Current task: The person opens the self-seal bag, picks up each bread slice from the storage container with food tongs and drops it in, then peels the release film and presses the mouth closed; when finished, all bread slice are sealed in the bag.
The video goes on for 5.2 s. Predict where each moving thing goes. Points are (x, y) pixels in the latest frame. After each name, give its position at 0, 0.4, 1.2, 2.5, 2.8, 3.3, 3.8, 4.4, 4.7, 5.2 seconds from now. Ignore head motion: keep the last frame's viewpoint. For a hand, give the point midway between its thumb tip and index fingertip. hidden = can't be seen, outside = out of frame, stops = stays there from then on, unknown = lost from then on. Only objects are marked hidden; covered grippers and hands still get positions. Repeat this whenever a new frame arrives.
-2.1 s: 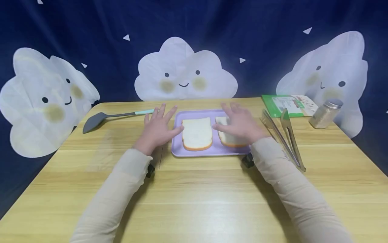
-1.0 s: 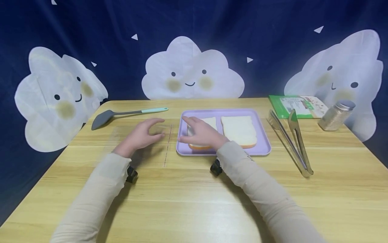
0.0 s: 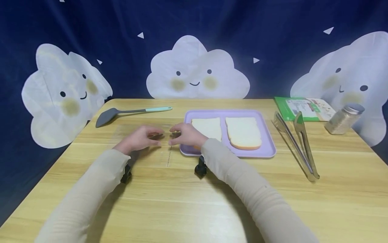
left hand: (161, 138) (163, 140) (160, 143) (147, 129) (145, 126) (148, 127) stops
right hand: (168, 137) (167, 140) (167, 141) (168, 141) (168, 141) (169, 132) (205, 114) (263, 112) (288, 116) (304, 130)

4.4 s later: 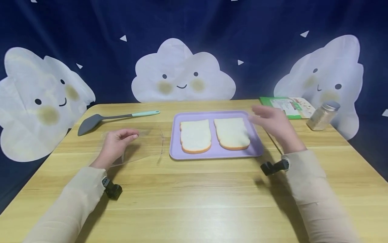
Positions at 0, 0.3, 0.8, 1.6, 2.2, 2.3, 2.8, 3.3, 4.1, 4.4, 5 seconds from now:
metal food tongs: (276, 143) (276, 143) (276, 143) (284, 142) (285, 138) (284, 136) (275, 132) (259, 133) (236, 141) (232, 142) (228, 144)
right hand: (250, 112) (273, 115) (288, 128) (283, 138) (286, 135) (286, 134) (274, 129) (258, 130) (237, 140) (233, 141) (228, 143)

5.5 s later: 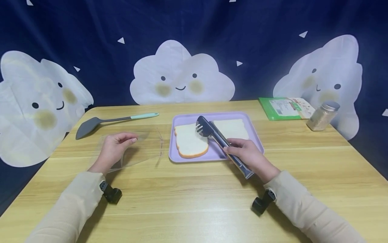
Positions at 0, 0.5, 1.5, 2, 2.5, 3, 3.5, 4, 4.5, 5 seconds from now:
metal food tongs: (225, 146) (223, 145) (201, 145) (199, 145) (215, 133) (217, 130) (213, 132) (213, 135) (214, 133) (216, 142)
white bread slice: (192, 140) (189, 139) (181, 135) (180, 135) (193, 123) (196, 123) (189, 123) (189, 123) (190, 122) (187, 132)
right hand: (225, 145) (223, 144) (200, 146) (198, 146) (214, 135) (218, 132) (218, 140) (215, 140) (216, 138) (219, 146)

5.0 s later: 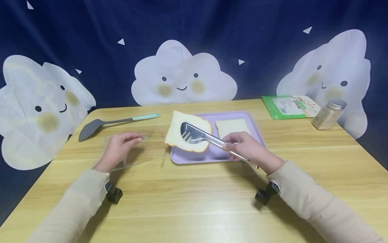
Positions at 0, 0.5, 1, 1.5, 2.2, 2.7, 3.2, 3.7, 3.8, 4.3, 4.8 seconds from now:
metal food tongs: (218, 143) (208, 150) (207, 148) (207, 145) (208, 149) (208, 149) (203, 150) (196, 150) (194, 150) (190, 151) (184, 150)
white bread slice: (189, 133) (178, 142) (177, 142) (175, 142) (176, 146) (177, 148) (173, 148) (165, 148) (164, 149) (160, 149) (156, 148)
right hand: (222, 147) (211, 154) (211, 151) (211, 147) (211, 150) (211, 151) (207, 151) (199, 152) (197, 152) (192, 152) (186, 151)

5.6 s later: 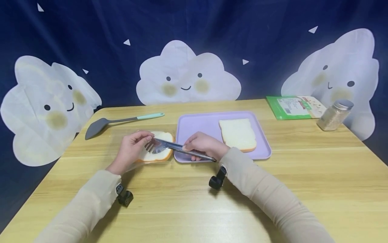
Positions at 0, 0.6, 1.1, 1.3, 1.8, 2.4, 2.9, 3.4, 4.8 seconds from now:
metal food tongs: (180, 148) (178, 149) (177, 148) (175, 151) (175, 148) (174, 150) (172, 149) (172, 149) (171, 146)
white bread slice: (155, 146) (152, 146) (150, 147) (149, 149) (149, 146) (147, 148) (147, 147) (145, 148) (144, 146)
left hand: (150, 136) (150, 137) (148, 137) (148, 136) (146, 136) (142, 132) (143, 133) stops
right hand: (182, 150) (179, 150) (177, 150) (175, 152) (175, 150) (172, 151) (173, 150) (172, 151) (170, 146)

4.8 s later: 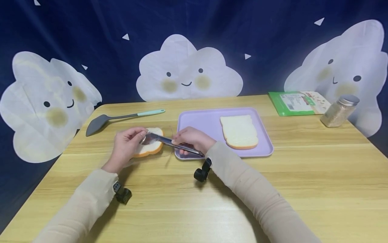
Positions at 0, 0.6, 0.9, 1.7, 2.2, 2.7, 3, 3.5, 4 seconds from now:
metal food tongs: (171, 143) (170, 144) (179, 143) (174, 144) (174, 144) (171, 147) (174, 148) (178, 147) (173, 150)
white bread slice: (144, 143) (143, 147) (143, 148) (132, 144) (137, 143) (133, 143) (133, 145) (139, 138) (129, 143)
right hand: (170, 143) (170, 147) (180, 145) (173, 144) (173, 144) (169, 148) (174, 152) (177, 150) (173, 152)

